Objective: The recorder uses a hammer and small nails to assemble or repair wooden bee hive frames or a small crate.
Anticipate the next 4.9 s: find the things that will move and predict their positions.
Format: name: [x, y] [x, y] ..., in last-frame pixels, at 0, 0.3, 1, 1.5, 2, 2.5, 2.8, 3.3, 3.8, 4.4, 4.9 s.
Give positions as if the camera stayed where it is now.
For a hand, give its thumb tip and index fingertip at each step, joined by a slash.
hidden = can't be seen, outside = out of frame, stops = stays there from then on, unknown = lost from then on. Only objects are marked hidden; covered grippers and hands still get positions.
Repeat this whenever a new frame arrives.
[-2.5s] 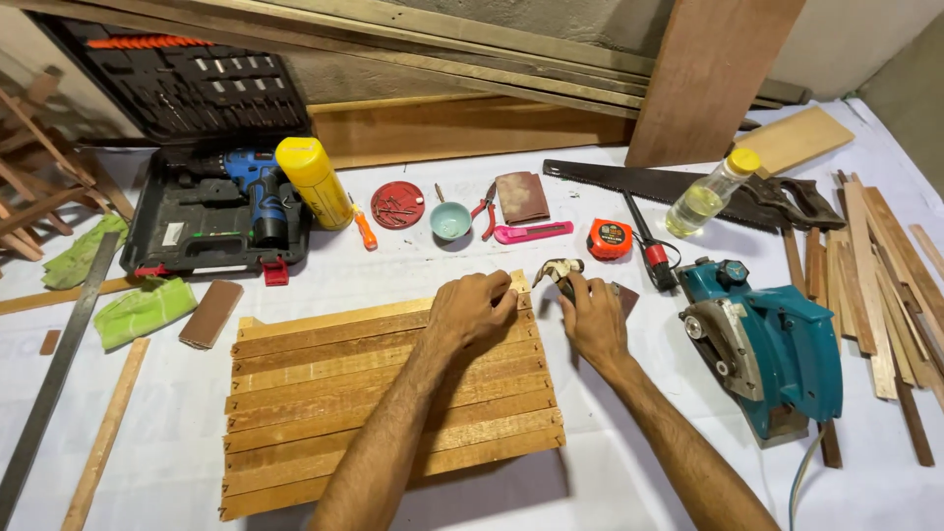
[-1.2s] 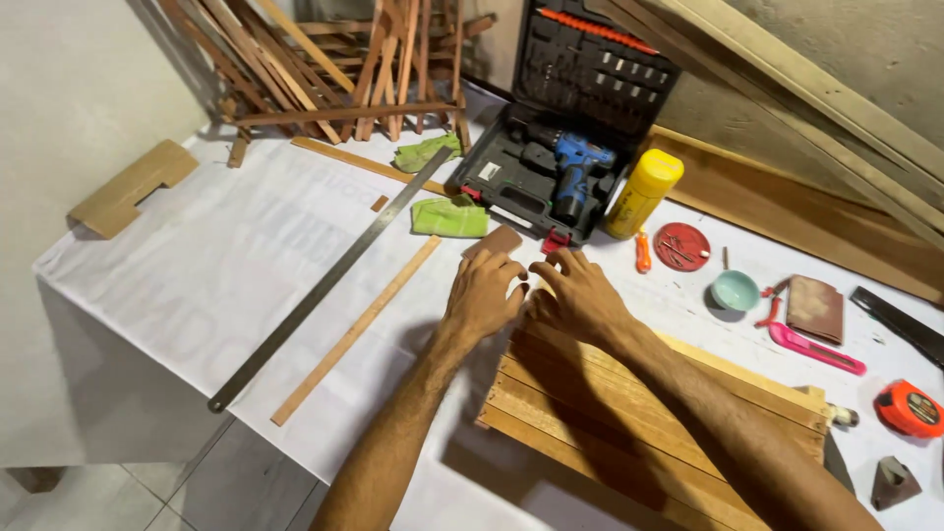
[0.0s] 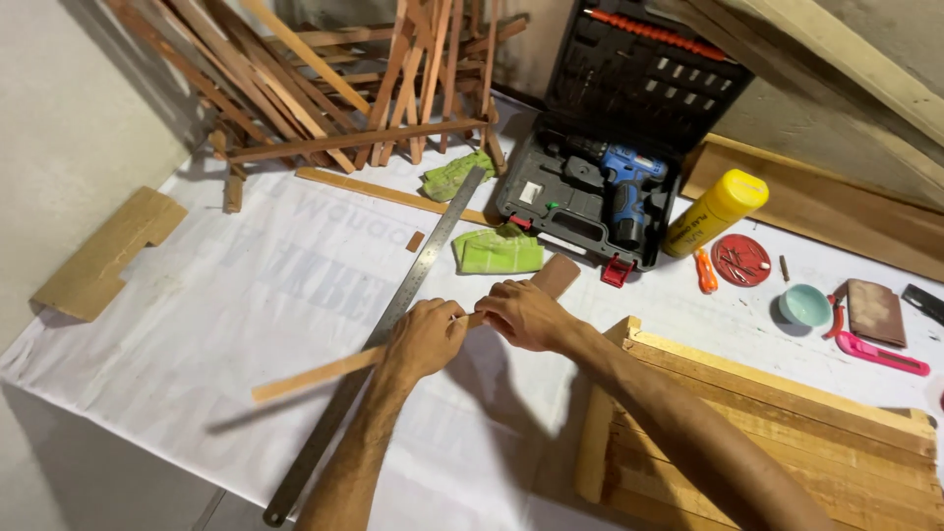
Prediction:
thin light wooden slat: [372, 357] [508, 317] [792, 355] [825, 377] [850, 376] [841, 376] [836, 375] [821, 374] [821, 379] [792, 364] [799, 364]
left hand: [461, 321]/[460, 318] [577, 334]/[566, 309] [840, 379]/[822, 362] [862, 385]/[837, 381] [867, 388]/[858, 374] [875, 397]/[875, 381] [869, 393]/[871, 379] [850, 390]/[849, 380] [845, 393]/[845, 375] [941, 410]/[908, 402] outside/[925, 385]
right hand: [486, 321]/[479, 310] [629, 325]/[616, 304] [881, 395]/[869, 380] [892, 406]/[876, 391] [929, 408]/[930, 396] [906, 409]/[902, 392] [897, 412]/[897, 390] [895, 412]/[887, 393] outside outside outside

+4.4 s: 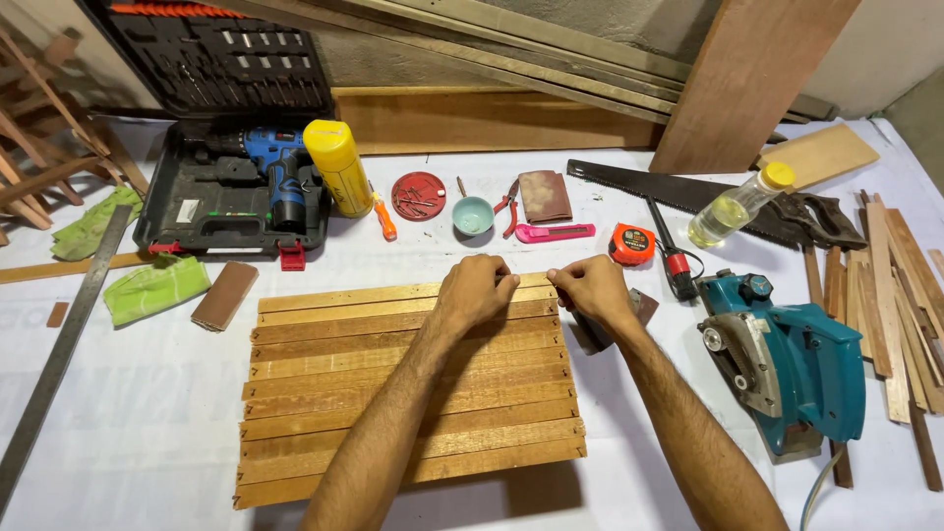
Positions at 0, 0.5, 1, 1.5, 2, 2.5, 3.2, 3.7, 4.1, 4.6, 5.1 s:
claw hammer with black handle: [581, 327] [581, 327] [581, 327] [581, 327] [581, 327] [581, 327] [581, 327] [581, 327] [581, 327] [584, 295] [600, 262]
small metal nail: hidden hidden hidden hidden hidden hidden [472, 203] [542, 255] [545, 256] [551, 269] [550, 266]
left hand: [516, 278]/[505, 281] [516, 271]/[503, 262] [438, 221]/[430, 215] [386, 190]/[388, 180] [385, 199]/[386, 193] [394, 189]/[393, 185] [471, 214]/[467, 210] [532, 249]/[526, 246] [534, 256]/[527, 256] [549, 264]/[543, 262] [545, 265]/[541, 262]
right hand: [550, 271]/[556, 288] [542, 268]/[555, 271] [453, 229]/[460, 219] [423, 190]/[416, 183] [411, 185]/[416, 184] [414, 196]/[420, 187] [480, 205]/[487, 203] [549, 255]/[556, 270] [550, 256]/[558, 276] [570, 314]/[593, 294] [584, 278]/[602, 280]

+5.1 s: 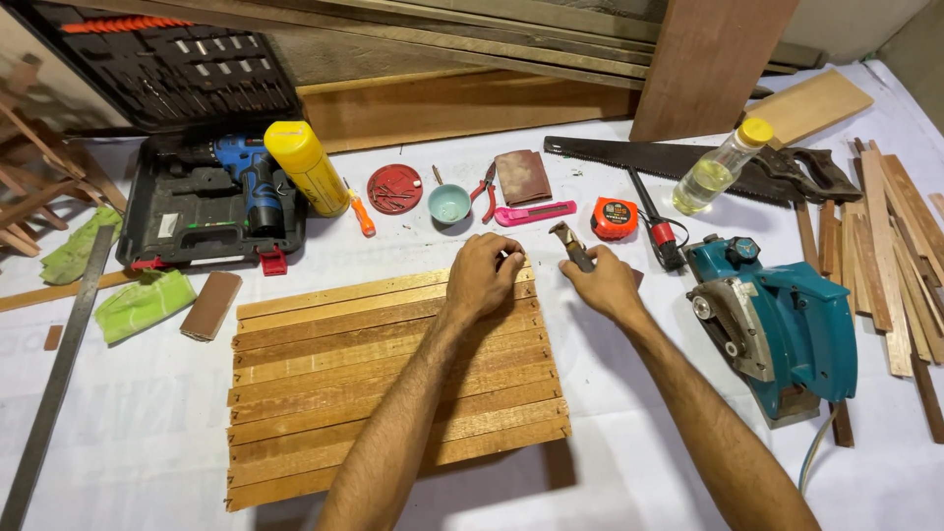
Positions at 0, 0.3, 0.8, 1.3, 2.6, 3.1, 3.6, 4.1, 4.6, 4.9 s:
claw hammer with black handle: [575, 251] [575, 231] [551, 237] [545, 230] [548, 231] [538, 238] [535, 244] [541, 248] [540, 245] [561, 238]
left hand: [521, 257]/[518, 254] [520, 257]/[517, 253] [520, 259]/[517, 252] [520, 259]/[516, 254] [521, 261]/[507, 251] [505, 259]/[498, 249] [503, 259]/[497, 249] [504, 259]/[497, 240] stops
right hand: [567, 266]/[587, 266] [566, 247]/[571, 252] [546, 257]/[556, 243] [541, 250]/[554, 244] [540, 252]/[553, 246] [529, 261]/[544, 255] [533, 263]/[547, 256] [538, 268]/[552, 260] [538, 263]/[550, 256] [552, 251]/[567, 248]

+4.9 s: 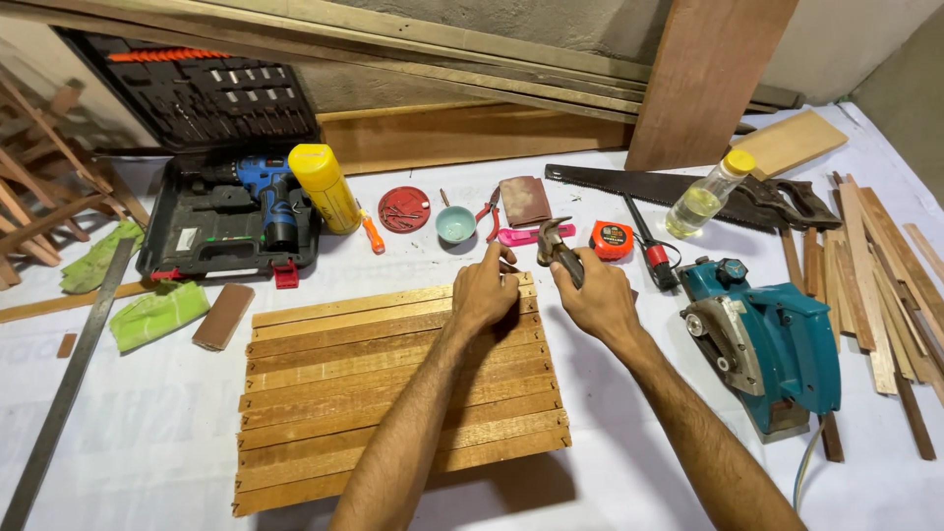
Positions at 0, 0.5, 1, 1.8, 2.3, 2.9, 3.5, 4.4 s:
claw hammer with black handle: [563, 255] [567, 279] [556, 282] [551, 260] [551, 260] [551, 260] [551, 260] [555, 280]
small metal nail: hidden hidden hidden hidden hidden hidden [435, 191] [524, 258]
left hand: [510, 275]/[507, 259] [522, 264]/[521, 264] [502, 260]/[502, 257] [399, 208]/[398, 203] [403, 199]/[402, 193] [405, 203]/[401, 200] [433, 194]/[429, 189] [526, 262]/[519, 257]
right hand: [555, 266]/[569, 265] [564, 296]/[581, 271] [556, 300]/[572, 277] [428, 203]/[427, 201] [419, 204]/[422, 197] [416, 207]/[428, 205] [454, 196]/[449, 190] [551, 300]/[565, 269]

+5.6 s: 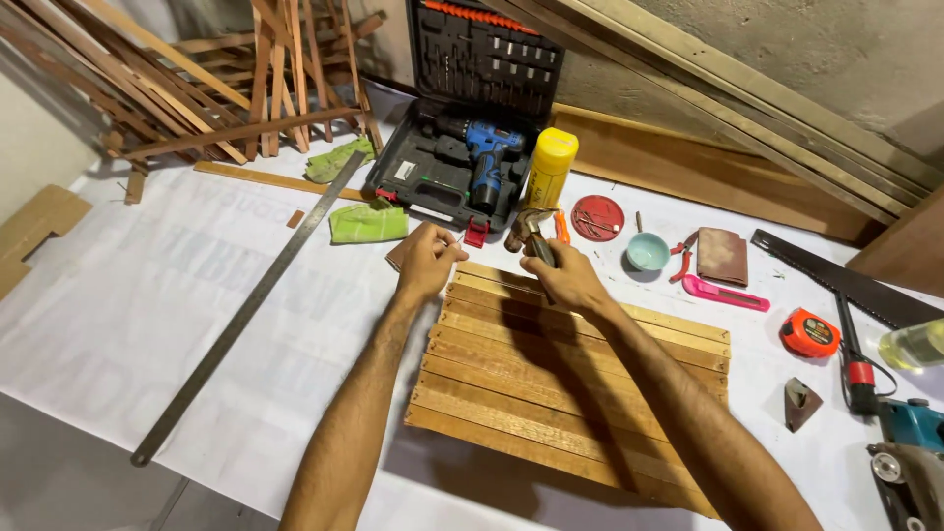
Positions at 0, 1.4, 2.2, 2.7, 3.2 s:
claw hammer with black handle: [537, 245] [492, 258] [476, 243] stops
small metal nail: [459, 245] [451, 260] stops
left hand: [457, 246]/[452, 245] [447, 265]/[449, 261] stops
right hand: [524, 261]/[539, 267] [474, 267]/[488, 277] [449, 256]/[469, 249] [445, 257]/[461, 250] [444, 249]/[459, 253]

